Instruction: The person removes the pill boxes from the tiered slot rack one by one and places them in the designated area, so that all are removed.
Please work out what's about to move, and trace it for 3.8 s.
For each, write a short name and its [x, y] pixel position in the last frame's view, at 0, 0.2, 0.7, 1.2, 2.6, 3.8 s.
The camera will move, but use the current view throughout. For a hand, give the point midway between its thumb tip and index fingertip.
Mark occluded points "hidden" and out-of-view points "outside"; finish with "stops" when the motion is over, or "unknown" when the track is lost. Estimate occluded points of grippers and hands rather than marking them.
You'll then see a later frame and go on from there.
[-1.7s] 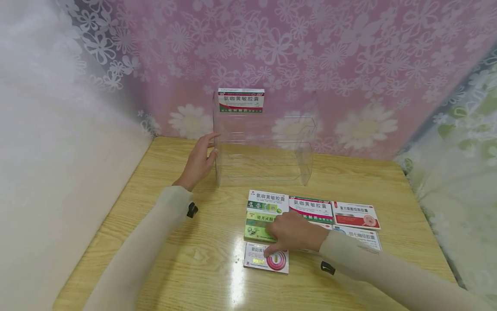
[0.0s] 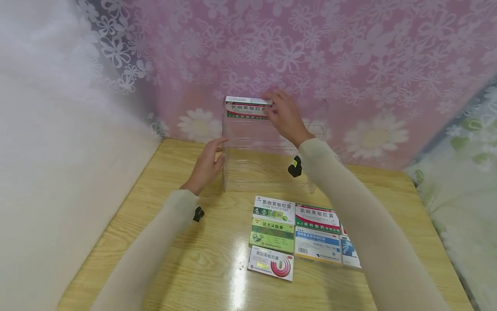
white pill box with red and green bands: [248, 108] [252, 104] [281, 111] [318, 160] [322, 277] [319, 277]
right hand: [267, 103] [272, 101] [305, 108] [343, 159] [344, 264] [315, 260]

